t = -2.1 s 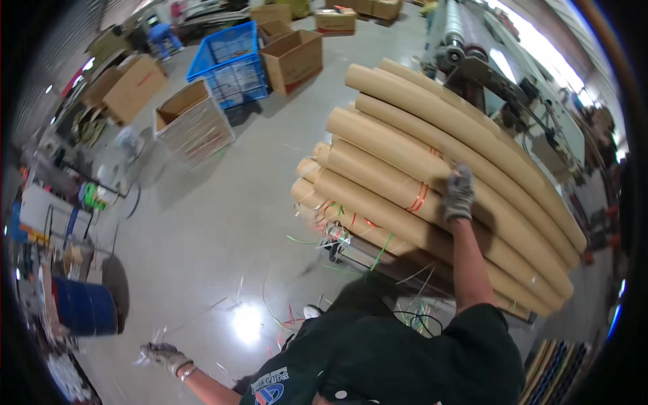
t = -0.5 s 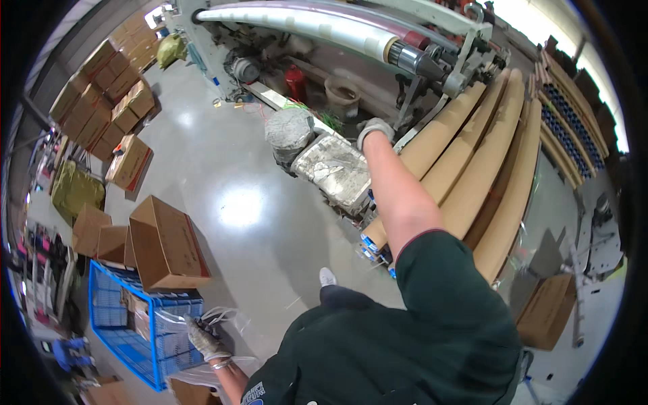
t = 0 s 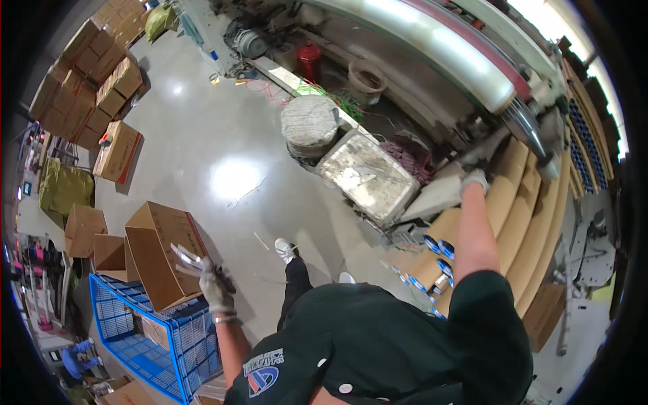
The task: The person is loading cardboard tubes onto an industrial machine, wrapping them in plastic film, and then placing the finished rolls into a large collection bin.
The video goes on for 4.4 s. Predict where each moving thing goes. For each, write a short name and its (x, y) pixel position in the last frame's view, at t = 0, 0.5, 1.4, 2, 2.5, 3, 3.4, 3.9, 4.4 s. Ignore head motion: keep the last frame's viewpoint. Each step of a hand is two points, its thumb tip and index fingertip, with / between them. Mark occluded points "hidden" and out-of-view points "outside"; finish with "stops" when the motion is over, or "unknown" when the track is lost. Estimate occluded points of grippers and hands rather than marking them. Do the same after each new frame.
white film-wrapped roll: (430, 35) (430, 35) (430, 35) (430, 35) (430, 35) (430, 35) (430, 35) outside outside
bunch of white plastic straps: (188, 260) (222, 95) (308, 70) hidden hidden hidden hidden hidden hidden
blue-handled valve lever: hidden hidden hidden (150, 2) (156, 3) (153, 4) (163, 12) hidden hidden
left hand: (213, 249)/(224, 263) (216, 113)/(227, 125) (170, 112)/(172, 114) (163, 43)/(166, 44) (159, 10)/(157, 9) (161, 5)/(161, 1) (160, 15)/(161, 15) outside outside
right hand: (498, 168)/(503, 164) (217, 145)/(214, 136) (309, 63)/(312, 65) (193, 12)/(194, 8) (162, 11)/(163, 8) (163, 6)/(166, 7) (161, 7)/(161, 5) outside outside

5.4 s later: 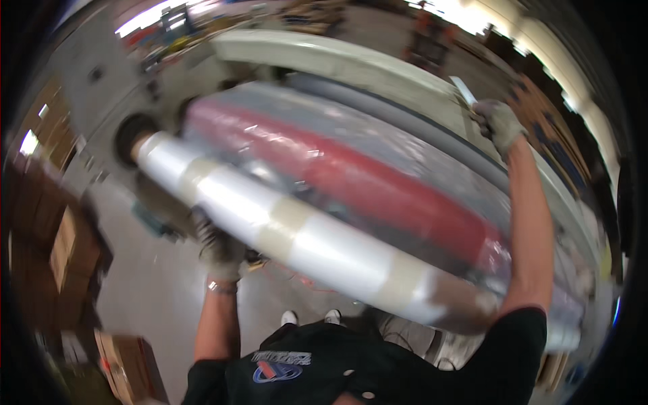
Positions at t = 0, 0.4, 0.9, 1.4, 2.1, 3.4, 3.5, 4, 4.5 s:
white film-wrapped roll: (324, 248) (289, 211) (291, 223) (449, 300) (444, 307) (363, 248) (352, 255) (512, 313) (546, 322)
flat blade with yellow handle: (466, 94) (191, 138) (417, 246) (541, 309) (569, 216) (475, 128) (475, 128) hidden hidden
left hand: (196, 212)/(218, 193) (215, 211)/(211, 193) (207, 216)/(193, 203) (323, 289)/(315, 250) (394, 303)/(368, 275) (311, 214)/(311, 199) (186, 167)/(188, 152) (457, 314)/(472, 288) (501, 320)/(483, 290)
right hand: (468, 108)/(464, 109) (217, 147)/(208, 138) (233, 156)/(230, 152) (529, 305)/(523, 297) (568, 212)/(567, 201) (482, 332)/(474, 279) (479, 333)/(464, 286) (495, 298)/(484, 285) (573, 327)/(574, 325)

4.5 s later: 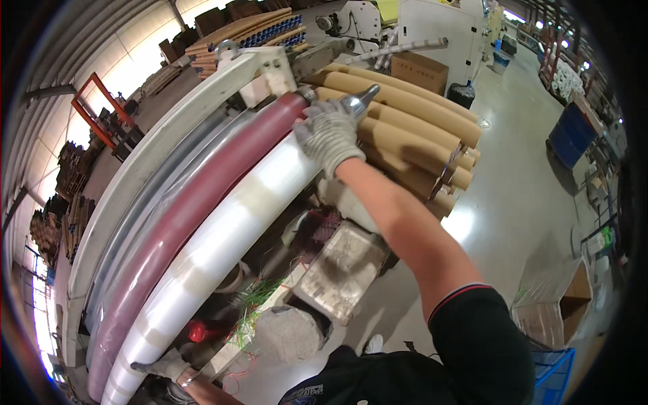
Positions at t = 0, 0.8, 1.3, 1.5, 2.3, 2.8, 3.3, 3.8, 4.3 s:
white film-wrapped roll: (218, 238) (392, 79) (423, 84) (446, 102) (519, 339) (492, 396) outside hidden hidden
left hand: (133, 361)/(138, 343) (297, 158)/(294, 152) (394, 82)/(379, 86) (444, 119)/(412, 118) (531, 367)/(511, 365) outside outside (498, 385)/(499, 384) (474, 326)/(468, 325)
right hand: (298, 124)/(306, 115) (434, 46)/(421, 52) (477, 58)/(466, 64) (503, 67)/(492, 64) (519, 163)/(501, 175) (531, 249)/(514, 261) (544, 355)/(536, 356) (532, 325)/(524, 323) (500, 206)/(491, 203)

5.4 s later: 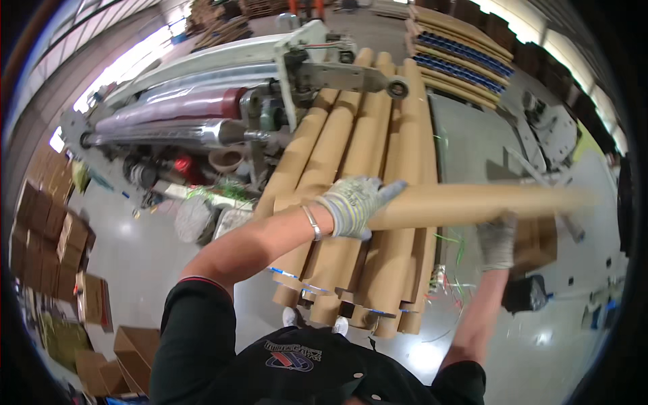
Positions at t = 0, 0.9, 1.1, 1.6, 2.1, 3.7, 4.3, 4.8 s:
long cardboard tube: (425, 205) (226, 137) (161, 137) (114, 139) (108, 140) hidden hidden hidden
left hand: (370, 235)/(389, 181) (283, 153)/(296, 129) (167, 151)/(158, 128) (166, 316)/(163, 315) (141, 286)/(144, 291) (81, 255)/(83, 258) (77, 244)/(78, 246) (64, 202)/(66, 205)
right hand: (504, 220)/(491, 209) (286, 217)/(291, 206) (246, 155)/(234, 122) (165, 142)/(163, 114) (120, 144)/(118, 127) (80, 210)/(84, 210) (74, 199)/(77, 199) (74, 188)/(77, 188)

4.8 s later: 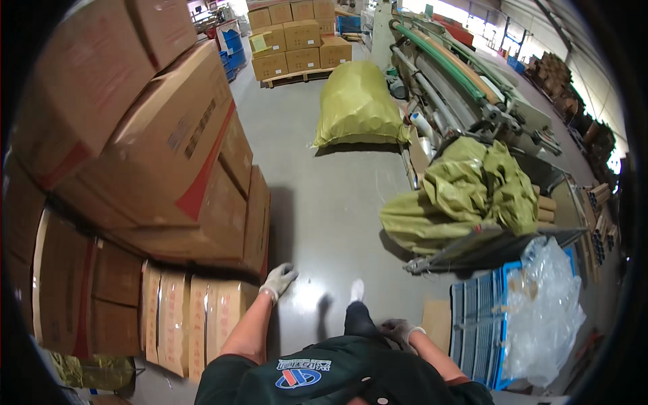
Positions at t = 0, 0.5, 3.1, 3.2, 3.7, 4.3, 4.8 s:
short cardboard tube section: hidden hidden (89, 99) (89, 99) (89, 99) (86, 97) (90, 116)
left hand: (296, 273)/(292, 267) (261, 271)/(260, 273) (122, 121)/(122, 124) (120, 124)/(121, 127) (103, 122)/(103, 123) (93, 110)/(93, 111) (87, 106)/(89, 106)
right hand: (380, 333)/(382, 328) (349, 193)/(351, 195) (146, 101)/(147, 102) (137, 101)/(138, 103) (111, 85)/(112, 86) stops

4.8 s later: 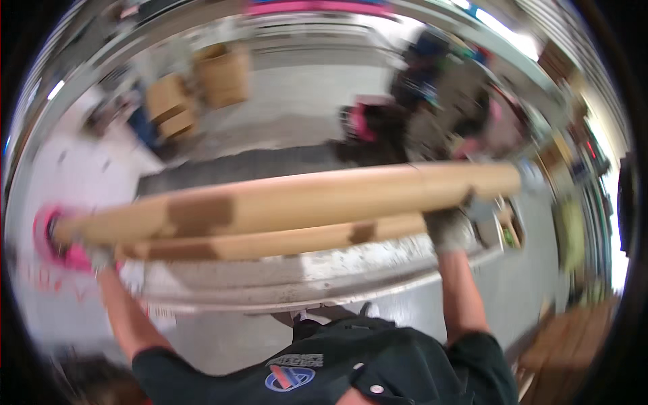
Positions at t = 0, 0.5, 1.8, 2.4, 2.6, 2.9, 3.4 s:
short cardboard tube section: (468, 182) (526, 180) (563, 196) (509, 230) (502, 227) (502, 227) hidden
short cardboard tube section: (339, 197) (438, 173) (537, 202) (510, 205) (510, 205) (510, 205) hidden
short cardboard tube section: (192, 213) (310, 177) (498, 204) (478, 202) (478, 202) hidden hidden
short cardboard tube section: (96, 226) (152, 195) (521, 179) (510, 217) (507, 216) hidden hidden
long scored cardboard tube: (273, 242) (273, 242) (273, 242) (273, 242) (273, 242) (273, 242) (315, 216)
small yellow sheet: (498, 234) (498, 234) (498, 234) (498, 234) (498, 234) (501, 236) (438, 206)
left hand: (87, 228)/(92, 223) (115, 204)/(123, 196) (551, 184)/(535, 177) (517, 231)/(506, 229) (512, 245)/(504, 245) (484, 293)/(475, 296) (412, 347)/(406, 345)
right hand: (474, 193)/(449, 176) (526, 182)/(509, 169) (561, 196)/(555, 194) (517, 240)/(516, 239) (516, 236)/(514, 237) (507, 240)/(504, 240) (453, 208)/(438, 223)

